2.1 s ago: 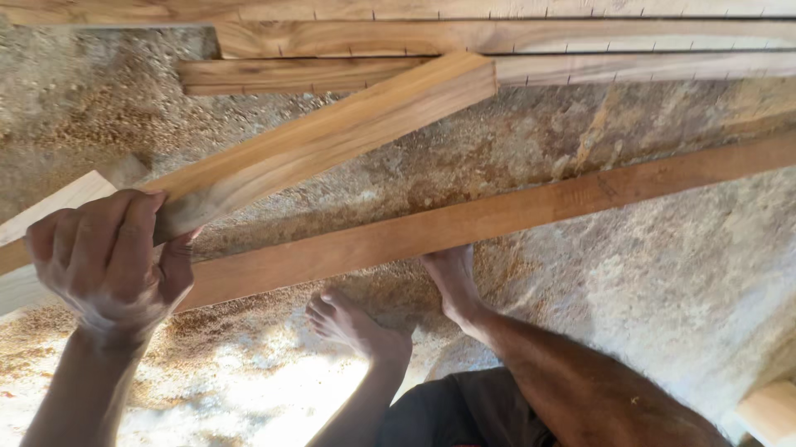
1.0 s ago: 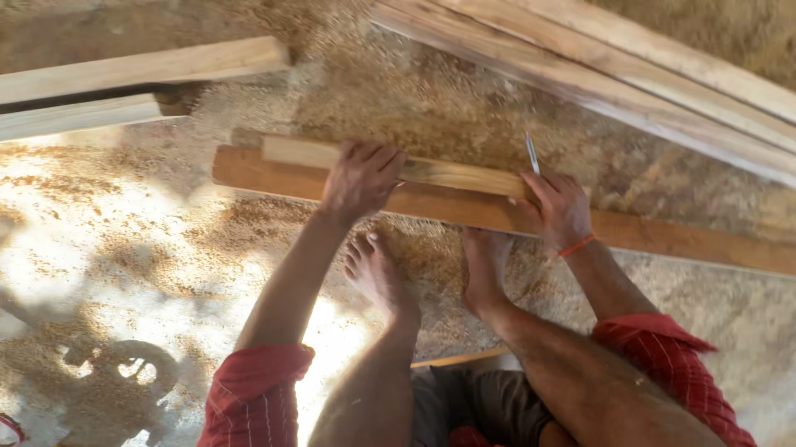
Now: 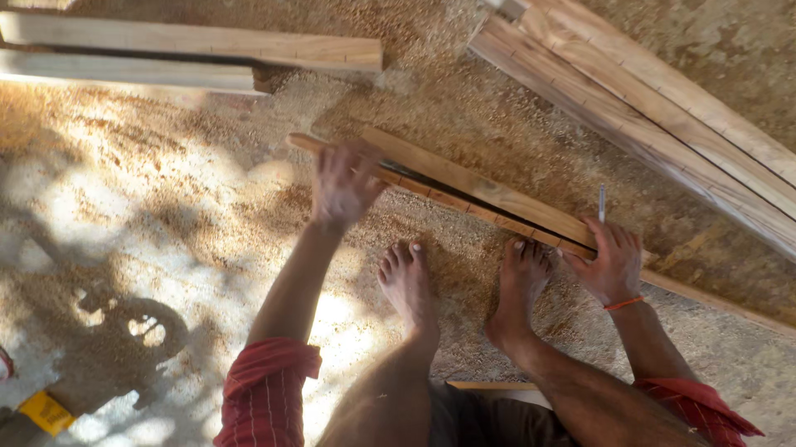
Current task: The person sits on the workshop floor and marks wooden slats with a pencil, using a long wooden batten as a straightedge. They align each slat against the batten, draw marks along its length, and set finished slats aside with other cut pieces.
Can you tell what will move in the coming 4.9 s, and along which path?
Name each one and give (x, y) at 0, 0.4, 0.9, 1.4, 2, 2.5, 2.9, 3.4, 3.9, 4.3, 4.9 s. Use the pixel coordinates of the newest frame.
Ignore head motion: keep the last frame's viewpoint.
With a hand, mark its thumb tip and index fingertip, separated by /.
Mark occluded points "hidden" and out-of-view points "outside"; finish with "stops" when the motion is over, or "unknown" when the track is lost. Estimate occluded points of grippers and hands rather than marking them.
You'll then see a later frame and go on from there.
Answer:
short light wooden slat: (498, 196) (492, 192) (499, 195) (491, 188) (477, 183) stops
light purple pen: (602, 209) (607, 208) (608, 214) (591, 207) (586, 200) (586, 199) stops
left hand: (398, 175)/(380, 150) (363, 144)/(362, 106) (322, 150)/(286, 98) (349, 153)/(318, 111) (360, 162)/(354, 112) (366, 158)/(358, 107) (366, 153)/(363, 109) (368, 155)/(362, 110) (369, 159)/(364, 109) (370, 158)/(370, 104) (369, 159)/(370, 105)
right hand: (560, 251)/(583, 217) (563, 249)/(589, 218) (569, 249)/(590, 220) (557, 243)/(573, 212) (551, 240)/(570, 209) stops

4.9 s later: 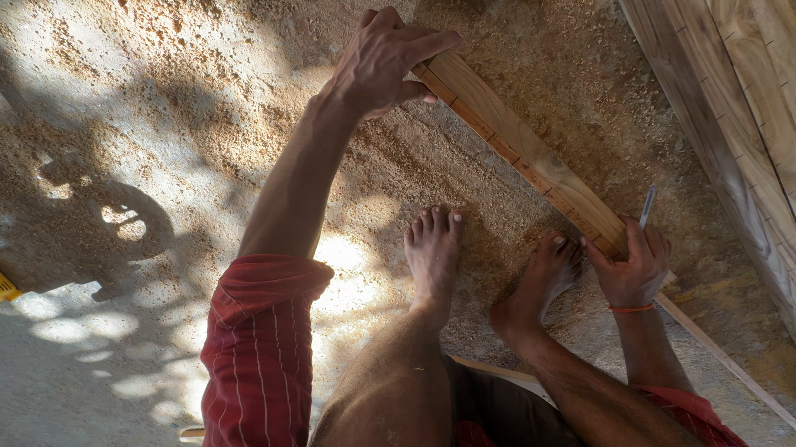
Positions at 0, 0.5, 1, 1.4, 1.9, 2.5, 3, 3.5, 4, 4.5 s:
left hand: (435, 100)/(463, 34) (434, 100)/(461, 35) (433, 98)/(461, 36) (428, 85)/(448, 53) (453, 132)/(509, 67) (522, 191)/(550, 129) (548, 202)/(554, 149) (535, 204)/(546, 153) (558, 161)/(552, 149) (558, 163)/(556, 149)

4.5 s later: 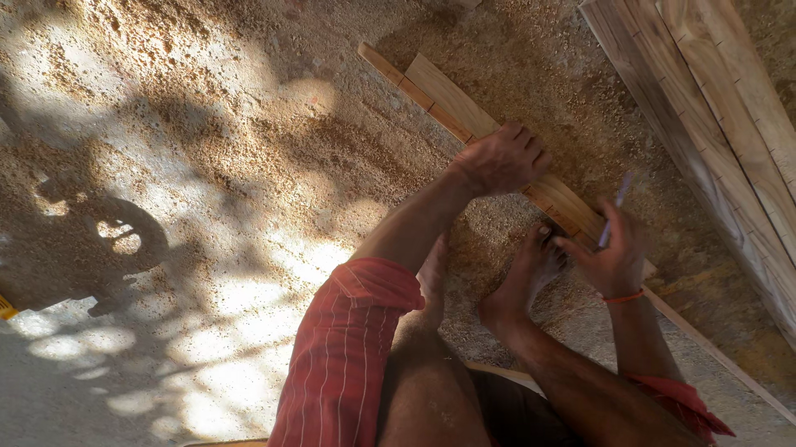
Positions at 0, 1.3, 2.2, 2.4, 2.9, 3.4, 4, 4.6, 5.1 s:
short light wooden slat: (527, 164) (504, 165) (490, 161) (488, 159) (479, 158) (489, 161) stops
long brown wooden batten with tick marks: (581, 237) (563, 233) (575, 251) (571, 251) (555, 246) (549, 244) (546, 244) (550, 246) (554, 246)
light purple pen: (614, 211) (591, 190) (691, 314) (661, 307) (628, 291) stops
left hand: (537, 164)/(534, 150) (529, 185)/(544, 165) (509, 169)/(507, 165) (494, 182)/(503, 165) (489, 166)/(486, 157) (497, 156)/(491, 159) (492, 153)/(483, 157) (488, 170)/(485, 160) (495, 153)/(485, 157)
right hand: (558, 239)/(600, 200) (544, 232)/(575, 204) (720, 337)/(690, 301) (656, 298)/(662, 292) (613, 277)/(618, 274) stops

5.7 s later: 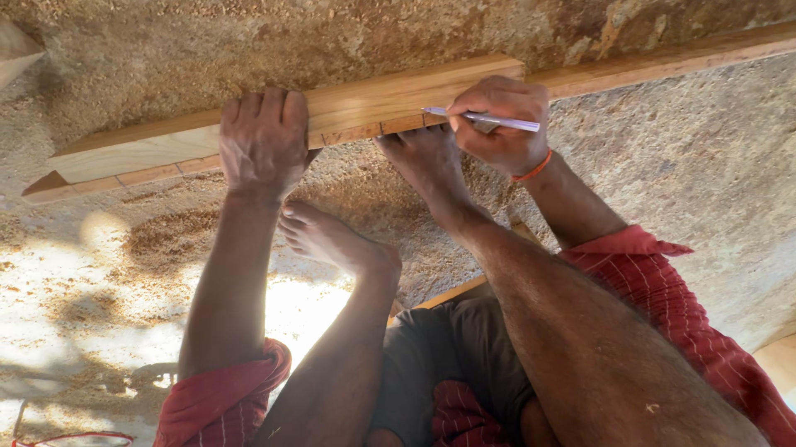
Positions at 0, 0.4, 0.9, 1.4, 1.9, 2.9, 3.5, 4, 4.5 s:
long brown wooden batten with tick marks: (442, 117) (443, 118) (442, 119) (443, 118) (442, 117) (420, 118) stops
light purple pen: (483, 118) (484, 121) (483, 121) (486, 117) (485, 118) (444, 125) stops
left hand: (293, 106)/(288, 119) (297, 113)/(292, 118) (312, 122)/(293, 115) (297, 107)/(292, 113) (311, 125)/(294, 113) (308, 104)/(303, 111) stops
right hand: (455, 114)/(452, 109) (457, 115)/(455, 111) (457, 115)/(455, 112) (459, 114)/(456, 109) (459, 113)/(456, 110) (421, 120)/(417, 115) stops

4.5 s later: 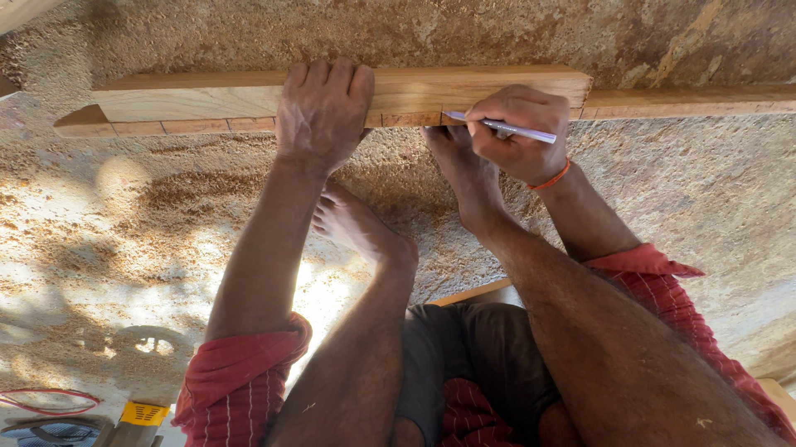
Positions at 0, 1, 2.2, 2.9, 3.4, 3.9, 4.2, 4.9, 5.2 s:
short light wooden slat: (343, 94) (348, 88) (350, 88) (349, 88) (352, 85) (354, 86) (379, 86) (421, 85) (418, 84)
long brown wooden batten with tick marks: (463, 117) (447, 114) (448, 114) (447, 114) (445, 112) (435, 113) (443, 113) (477, 112) (477, 112)
light purple pen: (500, 125) (447, 118) (446, 120) (446, 120) (464, 96) (436, 86) (464, 84) (514, 82) (513, 80)
left hand: (353, 86)/(352, 88) (371, 85)/(367, 79) (375, 86)/(371, 74) (374, 85)/(371, 78) (377, 81)/(374, 73) (368, 89)/(368, 65) (273, 99)/(240, 64) (379, 111)/(355, 72) (367, 83)/(354, 73)
right hand: (478, 115)/(477, 113) (422, 113)/(419, 109) (420, 115)/(419, 109) (420, 114)/(417, 109) (434, 97)/(427, 87) (415, 126)/(411, 75) (439, 123)/(442, 71) (483, 118)/(491, 69) (474, 120)/(486, 68)

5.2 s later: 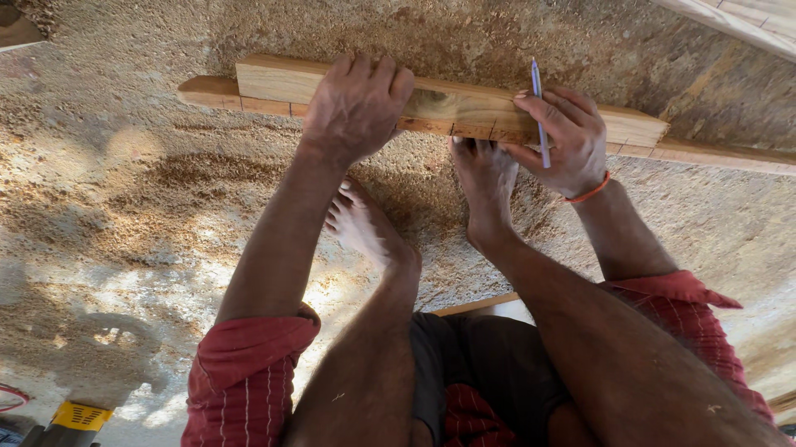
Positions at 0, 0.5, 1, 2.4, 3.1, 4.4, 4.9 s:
short light wooden slat: (450, 102) (446, 102) (448, 102) (447, 103) (447, 103) (480, 107) (478, 102)
light purple pen: (541, 112) (518, 116) (505, 135) (509, 134) (510, 131) (514, 97) (537, 95)
left hand: (399, 94)/(389, 82) (396, 106)/(390, 84) (394, 122)/(392, 80) (391, 129)/(389, 82) (394, 131)/(391, 80) (349, 82)/(346, 75) (352, 96)/(351, 75)
right hand: (498, 143)/(518, 97) (502, 124)/(505, 113) (483, 130)/(500, 132) (486, 127)/(505, 131) (488, 121)/(508, 130) (488, 136)/(492, 90) (490, 138)/(514, 91)

